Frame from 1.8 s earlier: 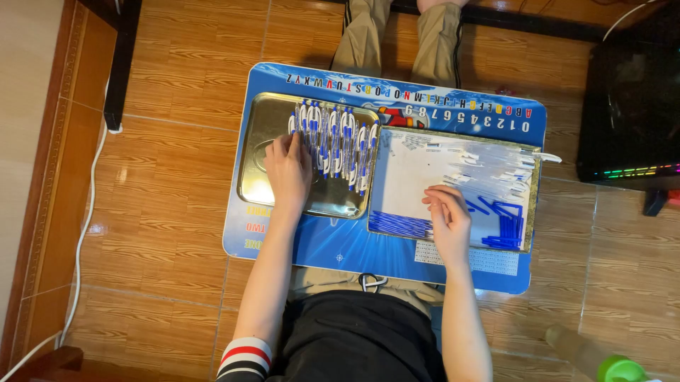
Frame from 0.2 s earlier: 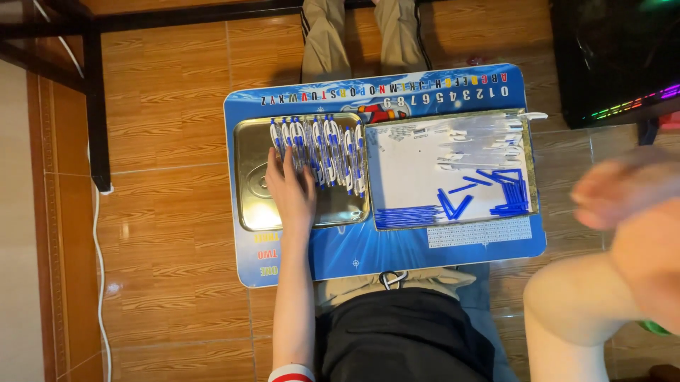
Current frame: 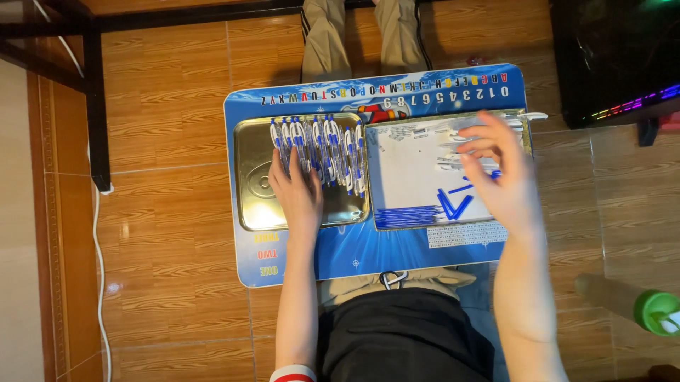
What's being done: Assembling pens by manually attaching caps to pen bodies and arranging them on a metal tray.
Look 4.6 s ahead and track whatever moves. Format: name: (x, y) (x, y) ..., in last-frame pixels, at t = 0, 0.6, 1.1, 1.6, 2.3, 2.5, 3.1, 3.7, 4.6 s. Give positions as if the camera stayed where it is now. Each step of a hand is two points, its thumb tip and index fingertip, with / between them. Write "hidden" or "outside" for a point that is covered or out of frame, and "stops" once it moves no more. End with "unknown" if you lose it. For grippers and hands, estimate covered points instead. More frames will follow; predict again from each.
clear pen barrel with white clip: (453, 167) (450, 164) (450, 160) (417, 207) (384, 211) (390, 211) (398, 217) (383, 216) (385, 217)
left hand: (310, 171)/(295, 149) (405, 249)/(416, 231) (392, 222)/(402, 210) (395, 223)/(392, 197) (385, 221)/(386, 202) (389, 222)/(390, 201) (399, 224)/(401, 205) (382, 222)/(387, 208) (384, 221)/(386, 214)
right hand: (467, 163)/(481, 126) (452, 169)/(457, 161) (452, 166)/(454, 158) (408, 204)/(400, 198) (376, 164)/(377, 151) (375, 163)/(375, 149) (375, 157)/(375, 151) (392, 170)/(387, 160) (393, 212)/(392, 209)

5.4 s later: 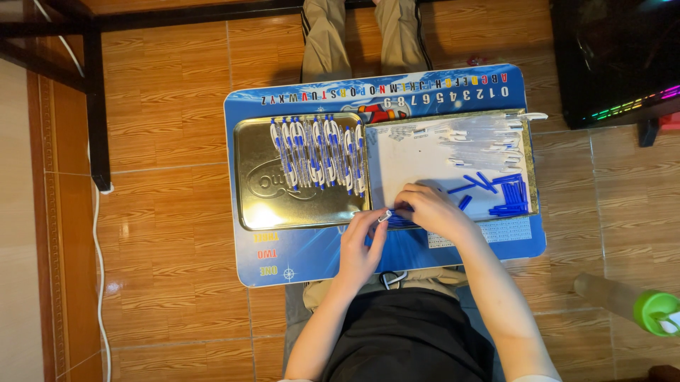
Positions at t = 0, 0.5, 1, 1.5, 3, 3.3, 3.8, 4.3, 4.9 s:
thin blue ink refill: hidden (402, 207) (418, 203) (411, 206) (408, 208) hidden hidden hidden hidden
left hand: (384, 221)/(388, 212) (377, 220)/(379, 202) (373, 215)/(375, 200) (394, 224)/(397, 218) (385, 216)/(386, 200) (372, 213)/(371, 194) (377, 215)/(376, 195) stops
right hand: (398, 211)/(400, 210) (401, 209)/(401, 209) (404, 201)/(395, 186) (417, 202)/(420, 179) (412, 205)/(412, 191) (459, 176)/(470, 162) (481, 171)/(492, 157) (484, 167)/(488, 164) (489, 196)/(491, 195)

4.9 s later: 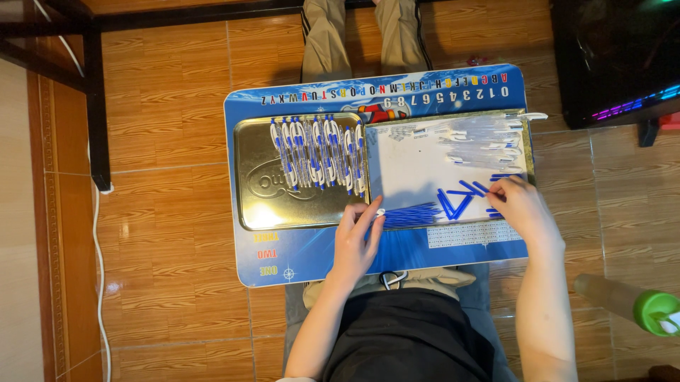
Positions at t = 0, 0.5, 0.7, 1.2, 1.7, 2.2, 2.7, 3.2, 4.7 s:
clear pen barrel with white clip: (379, 213) (383, 218) (384, 223) (390, 233) (386, 232) (385, 222) (379, 216) (379, 221) (256, 161)
blue pen cap tube: (495, 195) (455, 190) (428, 202) (416, 224) (405, 226) hidden hidden hidden hidden
left hand: (382, 218)/(379, 197) (387, 221)/(390, 208) (393, 224)/(394, 213) (401, 233)/(402, 226) (396, 231)/(399, 225) (390, 224)/(393, 213) (379, 226)/(380, 204) (385, 227)/(383, 207) (256, 179)/(251, 178)
right hand: (489, 196)/(491, 195) (445, 193)/(450, 188) (414, 209)/(416, 207) (402, 228)/(402, 226) (408, 221)/(409, 220) (404, 230)/(389, 217) (430, 191)/(418, 179) (424, 188)/(415, 179) (415, 192)/(410, 185)

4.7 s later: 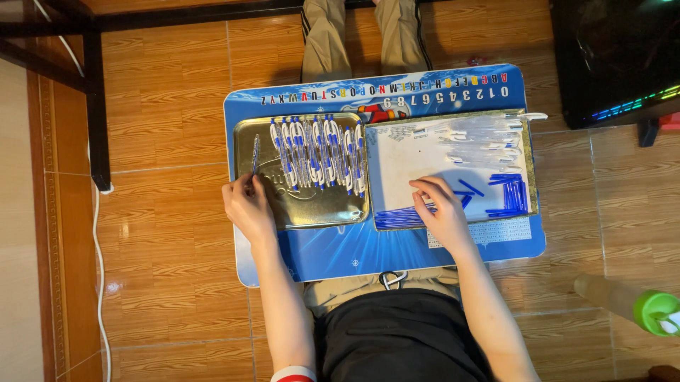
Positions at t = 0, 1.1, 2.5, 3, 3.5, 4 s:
clear pen barrel with white clip: (255, 161) (273, 151) stops
clear pen barrel with white clip: (473, 162) (473, 162) (460, 162) (458, 166) (409, 194) (400, 207)
left hand: (255, 179)/(250, 178) (280, 173)/(271, 160) (403, 225)/(412, 218) (404, 225)/(413, 218) (395, 200)/(399, 183) (391, 215)/(396, 198)
right hand: (415, 193)/(409, 185) (414, 194)/(410, 186) (454, 166)/(455, 163) (453, 168)/(453, 169) (401, 204)/(403, 187) (377, 164)/(376, 148)

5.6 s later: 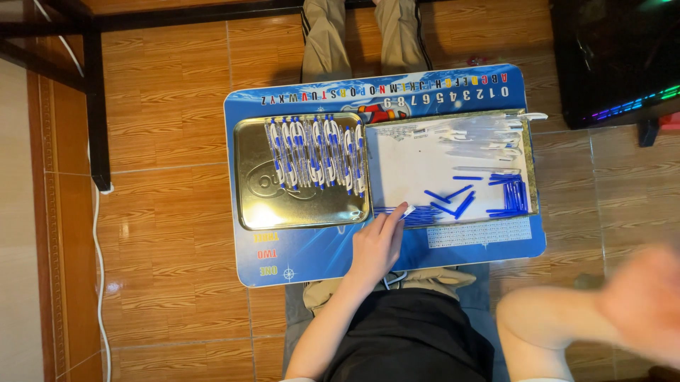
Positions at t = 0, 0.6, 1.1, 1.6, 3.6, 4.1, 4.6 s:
clear pen barrel with white clip: (407, 211) (410, 213) (402, 223) (393, 234) (375, 237) (380, 236) (381, 236)
left hand: (398, 221)/(405, 205) (399, 223)/(408, 206) (391, 227)/(404, 207) (403, 237)/(408, 228) (383, 236)/(388, 227) (389, 236)/(392, 226) (389, 235)/(392, 225)

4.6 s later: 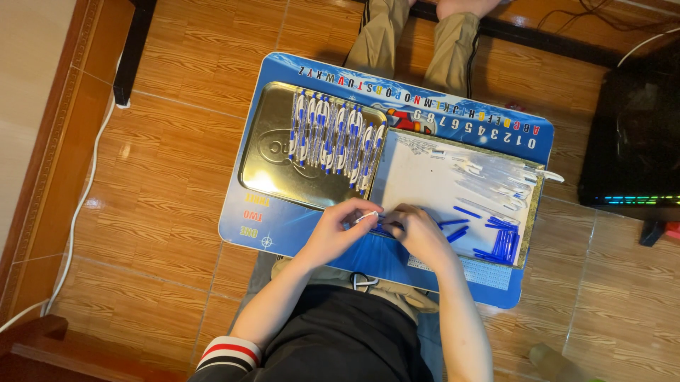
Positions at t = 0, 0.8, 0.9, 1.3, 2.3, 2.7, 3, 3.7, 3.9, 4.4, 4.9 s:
thin blue ink refill: (391, 225) (387, 220) (387, 222) (387, 222) (411, 223) (406, 220) (403, 221) (396, 222) (398, 219) (400, 220) (404, 221)
blue pen cap tube: (457, 236) hidden hidden hidden hidden hidden hidden hidden hidden (456, 239) (445, 222)
left hand: (375, 218)/(381, 210) (379, 222)/(380, 221) (381, 225)/(381, 223) (382, 224)/(382, 221) (384, 227)/(386, 223) (378, 222)/(380, 218) (377, 221)/(378, 217) (383, 226)/(386, 218) (376, 220)/(380, 214) (376, 220)/(382, 215) (380, 223)/(385, 218)
right hand: (383, 225)/(382, 225) (394, 223)/(389, 220) (395, 224)/(388, 222) (394, 226)/(389, 224) (451, 221)/(462, 228) (450, 221)/(463, 229) (445, 222)/(459, 230) (413, 220)/(407, 215) (433, 219)/(436, 209) (463, 242)/(463, 236) (447, 232)/(449, 221)

